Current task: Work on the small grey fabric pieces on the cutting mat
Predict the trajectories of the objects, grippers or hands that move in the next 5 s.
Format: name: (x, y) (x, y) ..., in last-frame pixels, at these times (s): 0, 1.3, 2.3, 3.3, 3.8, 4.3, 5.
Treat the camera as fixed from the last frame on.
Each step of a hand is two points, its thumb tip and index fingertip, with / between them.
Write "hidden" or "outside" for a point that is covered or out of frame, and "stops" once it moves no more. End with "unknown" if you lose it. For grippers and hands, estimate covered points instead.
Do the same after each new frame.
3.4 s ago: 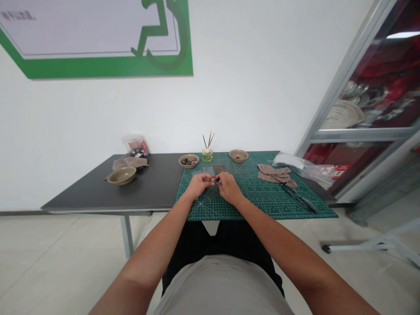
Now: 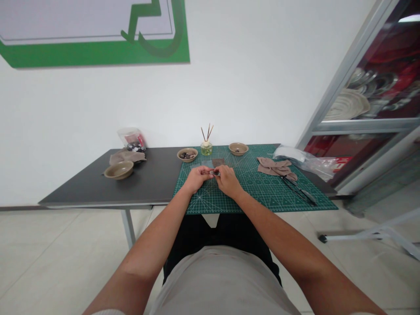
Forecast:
small dark oblong piece: (216, 172) (216, 172) (216, 172) (207, 171) stops

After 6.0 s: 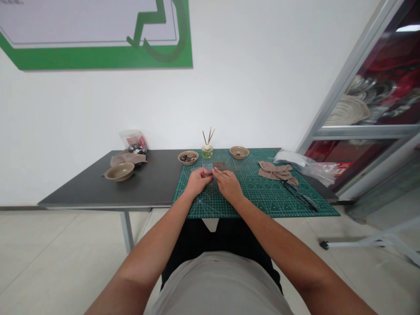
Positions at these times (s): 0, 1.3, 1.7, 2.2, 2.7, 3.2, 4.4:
small dark oblong piece: (208, 174) (207, 177) (206, 175) (208, 175) (210, 171) (210, 172) (225, 176)
right hand: (218, 179)/(211, 170) (217, 181)/(207, 172) (218, 179)/(209, 171) (218, 179)/(211, 170) (221, 178)/(214, 168) (218, 179)/(212, 171) (222, 176)/(220, 168)

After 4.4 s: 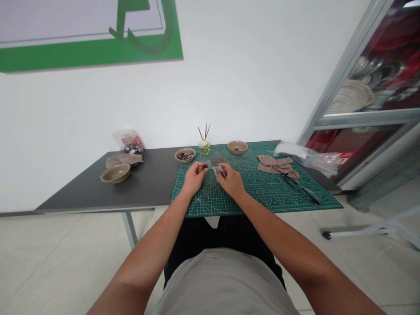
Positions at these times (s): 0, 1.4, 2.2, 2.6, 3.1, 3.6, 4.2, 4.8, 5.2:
small grey fabric piece: (216, 170) (214, 180) (212, 182) stops
small dark oblong piece: (222, 173) (218, 176) (216, 179) stops
left hand: (208, 169)/(207, 166) (212, 183)/(215, 182) (208, 181)/(211, 179) stops
right hand: (219, 173)/(217, 165) (215, 179)/(215, 178) (213, 182)/(213, 182) stops

